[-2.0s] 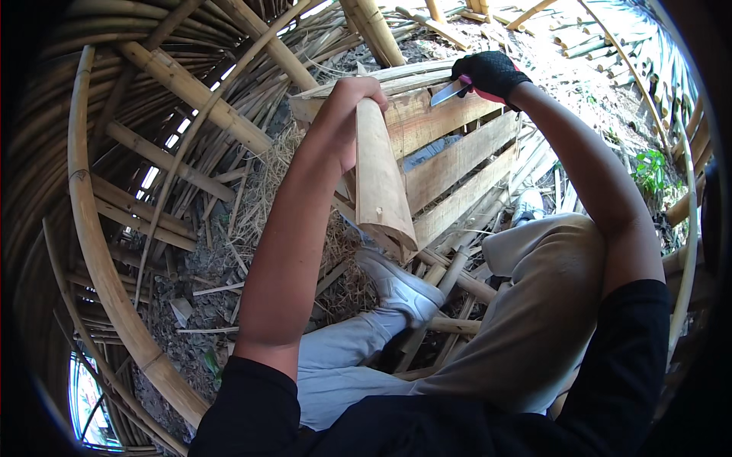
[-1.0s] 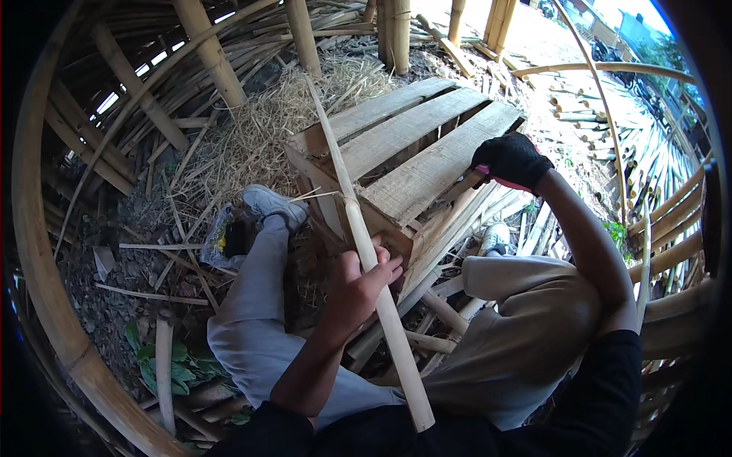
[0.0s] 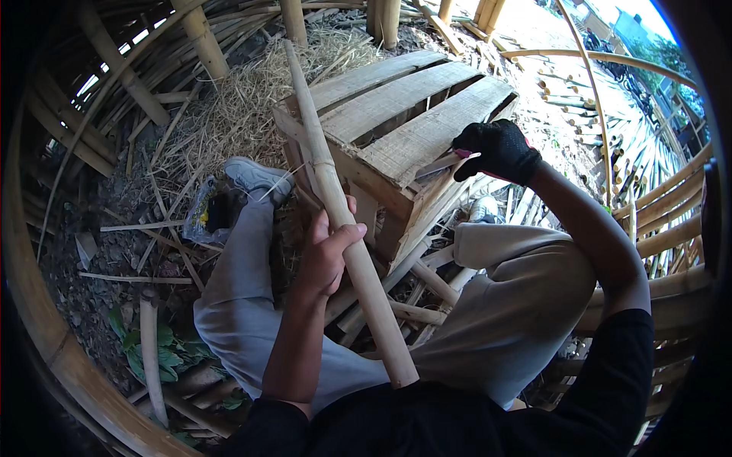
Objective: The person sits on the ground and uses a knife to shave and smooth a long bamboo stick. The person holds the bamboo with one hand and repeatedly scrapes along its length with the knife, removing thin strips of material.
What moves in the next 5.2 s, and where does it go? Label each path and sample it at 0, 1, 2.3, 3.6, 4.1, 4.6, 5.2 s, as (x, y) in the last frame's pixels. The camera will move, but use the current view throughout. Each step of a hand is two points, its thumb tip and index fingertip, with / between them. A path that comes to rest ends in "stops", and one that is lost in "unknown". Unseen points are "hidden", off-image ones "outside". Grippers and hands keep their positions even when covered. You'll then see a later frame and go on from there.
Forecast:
long split bamboo stick: (334, 200) (284, 133) (266, 176) (271, 190) (257, 180) (323, 183) (321, 196)
knife with pink handle: (448, 159) (397, 111) (394, 193) (406, 229) (316, 96) (340, 153) (327, 171)
slatted wooden crate: (395, 143) (391, 142) (378, 157) (381, 176) (386, 155) stops
left hand: (361, 227)/(354, 207) (291, 136)/(305, 124) (266, 213)/(271, 202) (286, 249)/(283, 235) (255, 267)/(277, 239) (300, 235)/(320, 247) (295, 239)/(315, 257)
right hand: (464, 178)/(460, 150) (415, 128)/(414, 115) (410, 196)/(412, 184) (431, 219)/(424, 210) (350, 137)/(359, 124) (362, 150)/(370, 147) (350, 175)/(353, 193)

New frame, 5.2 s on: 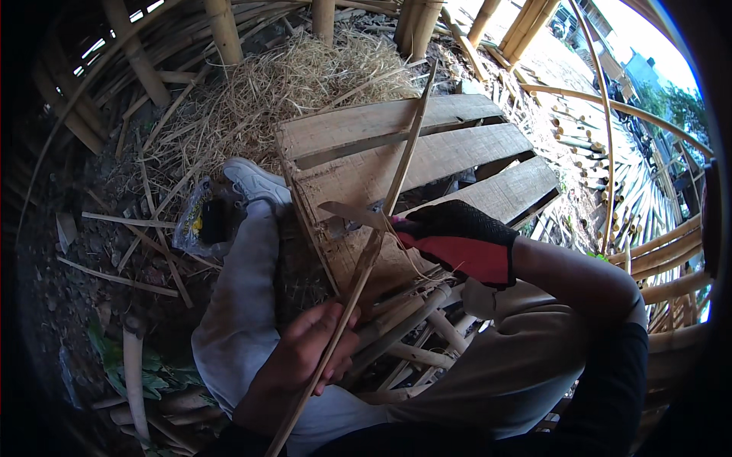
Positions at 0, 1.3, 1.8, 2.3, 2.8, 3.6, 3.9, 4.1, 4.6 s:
long split bamboo stick: (369, 254) (389, 226) (413, 248) (423, 245) (456, 257) (401, 291) (363, 321) (357, 304) (384, 345)
knife with pink handle: (375, 219) (449, 213) (387, 219) (398, 195) (432, 208) (367, 248) (320, 314) (364, 213) (362, 289)
left hand: (334, 304)/(357, 325) (368, 266)/(370, 265) (292, 372)/(280, 321) unknown
right hand: (405, 231)/(401, 249) (471, 237)/(444, 246) (398, 236)/(399, 257) (412, 214)/(405, 228) (444, 229)/(439, 245) (381, 270)/(386, 282) (359, 324)/(361, 315) (406, 255)/(399, 243) (403, 287)/(400, 304)

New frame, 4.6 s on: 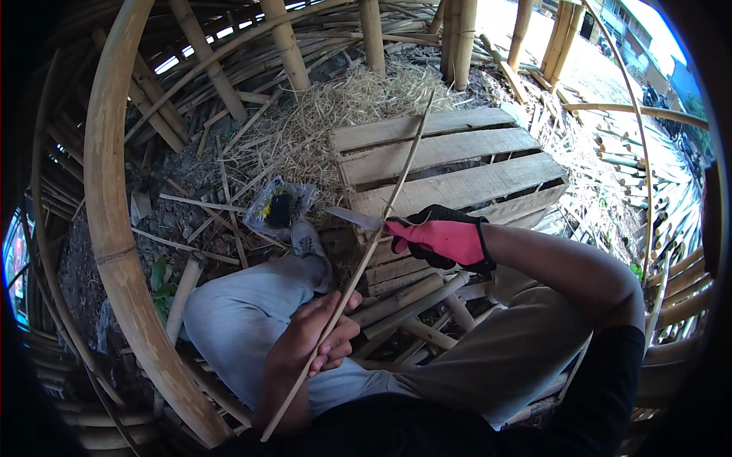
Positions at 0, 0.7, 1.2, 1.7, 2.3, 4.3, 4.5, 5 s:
knife with pink handle: (368, 222) (378, 231) (376, 225) (384, 217) (376, 225) (366, 199) (383, 210) (391, 210)
left hand: (336, 289)/(354, 306) (344, 296)/(362, 311) (350, 293)/(370, 309) (350, 294)/(367, 307) (340, 290)/(357, 305) (338, 289)/(357, 307) (335, 288)/(351, 302) (350, 246)/(357, 239)
right hand: (394, 220)/(399, 244) (403, 241)/(410, 236) (403, 230)/(404, 223) (414, 225)/(409, 211) (407, 241)/(399, 233) (405, 235)/(401, 234) (390, 236)/(391, 215) (402, 231)/(397, 208)

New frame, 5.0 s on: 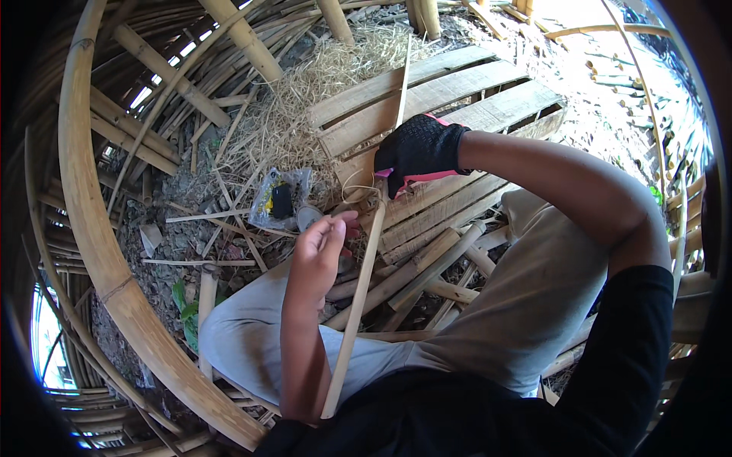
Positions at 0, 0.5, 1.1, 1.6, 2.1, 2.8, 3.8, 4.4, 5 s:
long split bamboo stick: (379, 217) (367, 204) (367, 211) (368, 213) (374, 212) (368, 216) (363, 229) (368, 224) (369, 227)
knife with pink handle: (380, 174) (376, 158) (382, 129) (379, 133) (386, 129) (378, 134) stops
left hand: (343, 221)/(351, 211) (359, 194)/(364, 181) (359, 191)/(366, 186) (372, 209)/(367, 204) (378, 204)/(376, 196) (359, 188)/(358, 209) (377, 242)/(370, 208) (372, 237)/(372, 200) (381, 238)/(379, 212)
right hand: (397, 193)/(386, 170) (380, 182)/(370, 157) (361, 149)/(367, 177) (363, 160)/(372, 185) (366, 158)/(376, 182) (359, 168)/(370, 199) (358, 169)/(368, 201) (360, 173)/(369, 199) (357, 174)/(359, 202)

